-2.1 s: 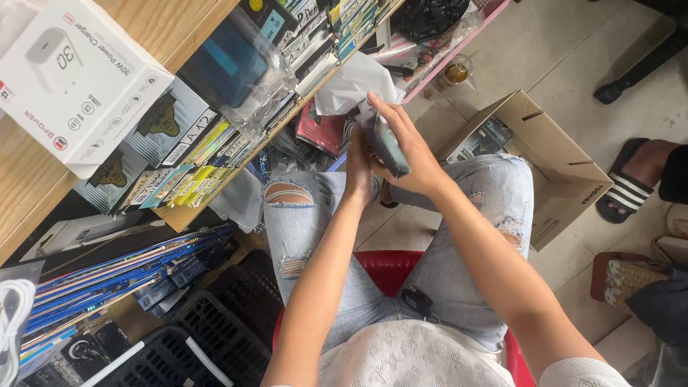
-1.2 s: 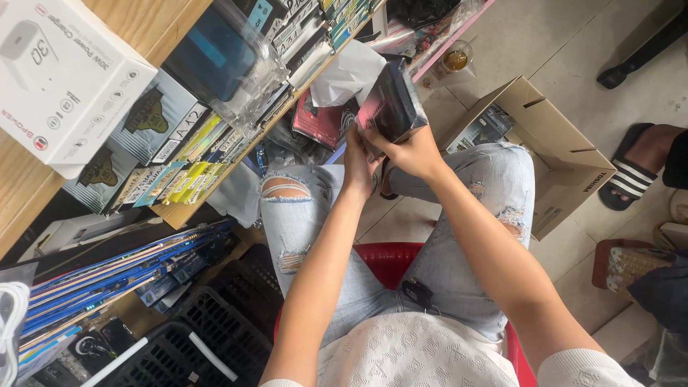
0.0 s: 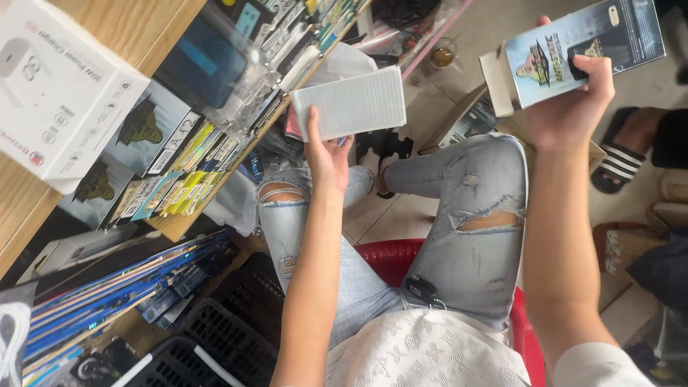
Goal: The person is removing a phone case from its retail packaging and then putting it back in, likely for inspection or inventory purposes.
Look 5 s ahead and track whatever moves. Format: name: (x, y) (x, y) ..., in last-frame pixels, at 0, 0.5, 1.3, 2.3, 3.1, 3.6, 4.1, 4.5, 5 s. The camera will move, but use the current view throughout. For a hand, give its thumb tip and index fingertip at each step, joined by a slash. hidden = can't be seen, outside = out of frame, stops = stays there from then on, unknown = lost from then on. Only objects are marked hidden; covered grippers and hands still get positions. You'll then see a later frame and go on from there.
blue and black retail box: (578, 48) (539, 183) (532, 191) hidden hidden hidden hidden hidden hidden
stack of white sleeved screen protectors: (349, 104) (364, 152) (360, 157) (367, 147) (345, 128) (362, 134) (355, 132) (344, 124) (347, 126)
black screen protector with white sleeve: hidden hidden hidden hidden hidden (371, 133) (379, 124) (391, 114) (403, 105)
left hand: (311, 111)/(315, 101) (346, 121)/(364, 132) (335, 135)/(371, 120) (347, 127)/(344, 121) (357, 105)/(349, 107) (349, 107)/(366, 104) (354, 108)/(362, 107) (353, 108)/(349, 117) (356, 106)/(359, 118)
right hand: (576, 60)/(558, 28) (538, 181)/(538, 180) (531, 178)/(524, 181) (532, 81)/(526, 79) (355, 154)/(354, 126) (389, 95)/(386, 90) (385, 96)/(385, 91) (403, 83)/(402, 80) (414, 77)/(417, 70)

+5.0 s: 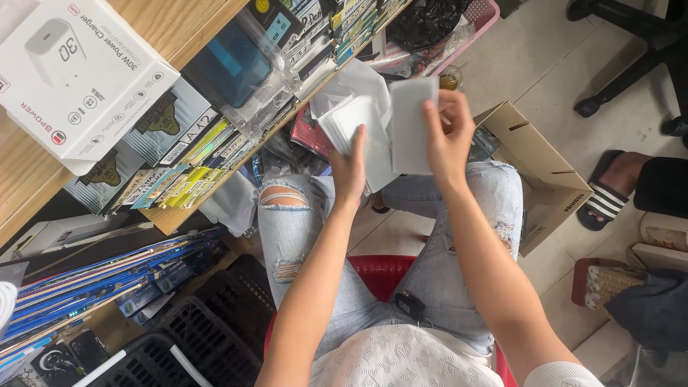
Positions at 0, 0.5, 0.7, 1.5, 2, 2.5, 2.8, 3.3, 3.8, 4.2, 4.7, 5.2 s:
stack of white sleeved screen protectors: (357, 140) (362, 150) (365, 152) (365, 150) (380, 163) (393, 164) (400, 171) (387, 175) (381, 169) (386, 171) (382, 170) (392, 175)
black screen protector with white sleeve: (413, 126) (369, 150) (376, 155) (396, 137) (398, 160) (412, 117) (467, 87) (416, 113) (399, 100) (410, 105) (405, 103) (423, 115)
left hand: (368, 122)/(368, 134) (372, 130)/(365, 126) (374, 135)/(365, 126) (356, 124)/(363, 116) (402, 148)/(398, 144) (413, 140)/(393, 136) (410, 149)/(406, 156) (382, 141)/(391, 143) (365, 132)/(376, 129) (376, 138)/(386, 136) (370, 138)/(378, 136) (385, 143)/(393, 152)
right hand: (426, 101)/(430, 95) (366, 151)/(372, 120) (377, 138)/(386, 108) (413, 113)/(416, 92) (408, 111)/(407, 120) (428, 100)/(430, 117) (498, 86)/(491, 96) (441, 101)/(453, 77) (411, 139)/(388, 112) (432, 117)/(412, 91) (402, 152)/(378, 123) (442, 103)/(441, 63)

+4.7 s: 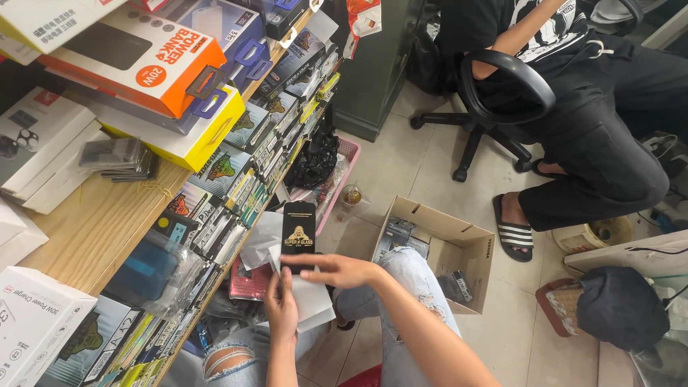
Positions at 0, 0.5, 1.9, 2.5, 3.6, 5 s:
stack of white sleeved screen protectors: (306, 293) (314, 294) (301, 288) (299, 290) (293, 287) (312, 293)
black screen protector with white sleeve: (299, 236) (314, 240) (292, 236) (292, 237) (275, 235) (311, 241)
left hand: (286, 272)/(294, 266) (297, 271)/(309, 274) (280, 267)/(294, 272) (279, 268)/(296, 273) (272, 268)/(286, 268) (298, 267)/(311, 274)
right hand: (302, 276)/(280, 260) (315, 231)/(308, 204) (293, 271)/(278, 265) (292, 267)/(278, 246) (289, 280)/(275, 277) (314, 227)/(303, 208)

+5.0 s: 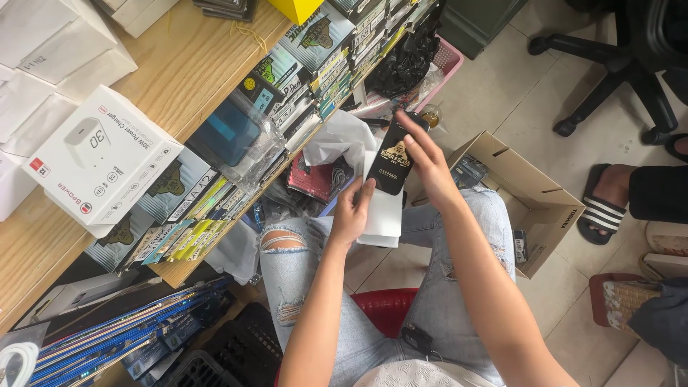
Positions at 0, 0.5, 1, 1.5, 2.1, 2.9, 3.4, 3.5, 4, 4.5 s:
stack of white sleeved screen protectors: (382, 207) (370, 201) (379, 204) (364, 197) (380, 204) (381, 209) (373, 201) stops
black screen protector with white sleeve: (397, 154) (372, 140) (393, 149) (361, 135) (392, 147) (398, 154) (378, 141) (383, 142) (387, 142) (386, 149)
left hand: (374, 178)/(384, 189) (355, 171)/(370, 179) (370, 174)/(380, 187) (346, 170)/(359, 174) (367, 177)/(378, 185) (374, 177)/(384, 189) (358, 173)/(370, 181) (362, 173)/(374, 183) (368, 179)/(375, 182) (358, 177)/(368, 182)
right hand: (407, 138)/(399, 112) (369, 183)/(353, 171) (409, 138)/(420, 103) (372, 179)/(359, 179) (407, 139)/(412, 104) (410, 136)/(419, 100) (373, 169)/(356, 166) (382, 154)/(368, 140) (390, 147)/(388, 141) (383, 149)/(385, 144)

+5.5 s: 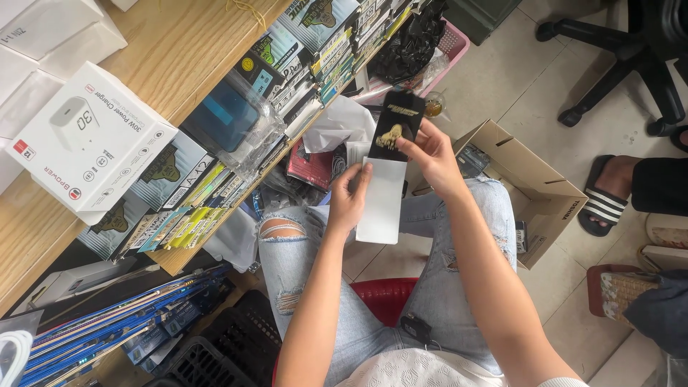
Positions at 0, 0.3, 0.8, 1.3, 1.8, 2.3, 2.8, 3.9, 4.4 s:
stack of white sleeved screen protectors: (371, 188) (371, 188) (370, 195) (371, 189) (388, 182) (401, 183) (404, 182) (371, 181) (366, 172)
black screen protector with white sleeve: (396, 134) (394, 147) (380, 179) (383, 189) (549, 165) (516, 202) (514, 205) hidden hidden
black screen protector with gold logo: hidden hidden hidden hidden (391, 185) (404, 186) (406, 185) (378, 182) (377, 170)
left hand: (370, 165)/(378, 171) (375, 168)/(381, 181) (366, 166)/(373, 176) (359, 165)/(366, 166) (374, 156)/(394, 160) (388, 158)/(405, 163) (389, 155)/(407, 163) (368, 170)/(366, 152) (362, 157)/(357, 147)
right hand: (389, 137)/(392, 121) (412, 134)/(425, 96) (399, 148)/(391, 132) (395, 163)/(393, 150) (579, 181)/(583, 169) (534, 213)/(528, 204) (527, 210)/(528, 204) (437, 118)/(434, 110) (394, 125)/(390, 120)

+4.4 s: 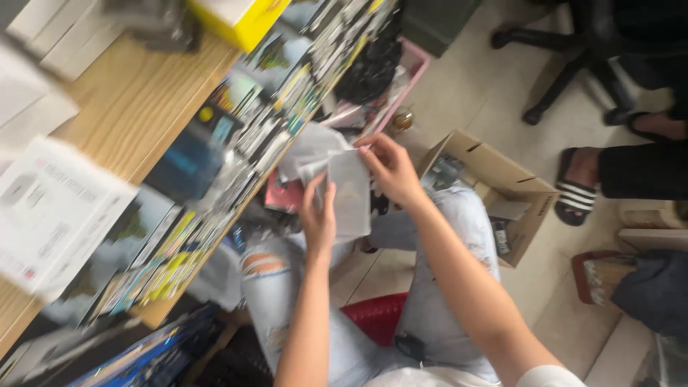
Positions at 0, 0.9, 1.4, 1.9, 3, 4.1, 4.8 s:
stack of white sleeved screen protectors: (339, 197) (365, 216) (353, 207) (354, 215) (350, 214) (340, 214) (344, 214)
black screen protector with gold logo: (349, 193) (380, 171) (409, 128) (368, 159) (366, 160) (351, 156) (358, 157)
left hand: (333, 183)/(327, 173) (361, 195)/(368, 201) (342, 193)/(349, 190) (340, 190)/(348, 186) (334, 191)/(347, 192) (323, 190)/(327, 181) (328, 190)/(336, 187)
right hand: (359, 149)/(355, 145) (393, 133)/(388, 140) (425, 120)/(418, 139) (381, 152)/(388, 110) (377, 159)/(367, 122) (358, 204)/(332, 184) (371, 164)/(359, 130)

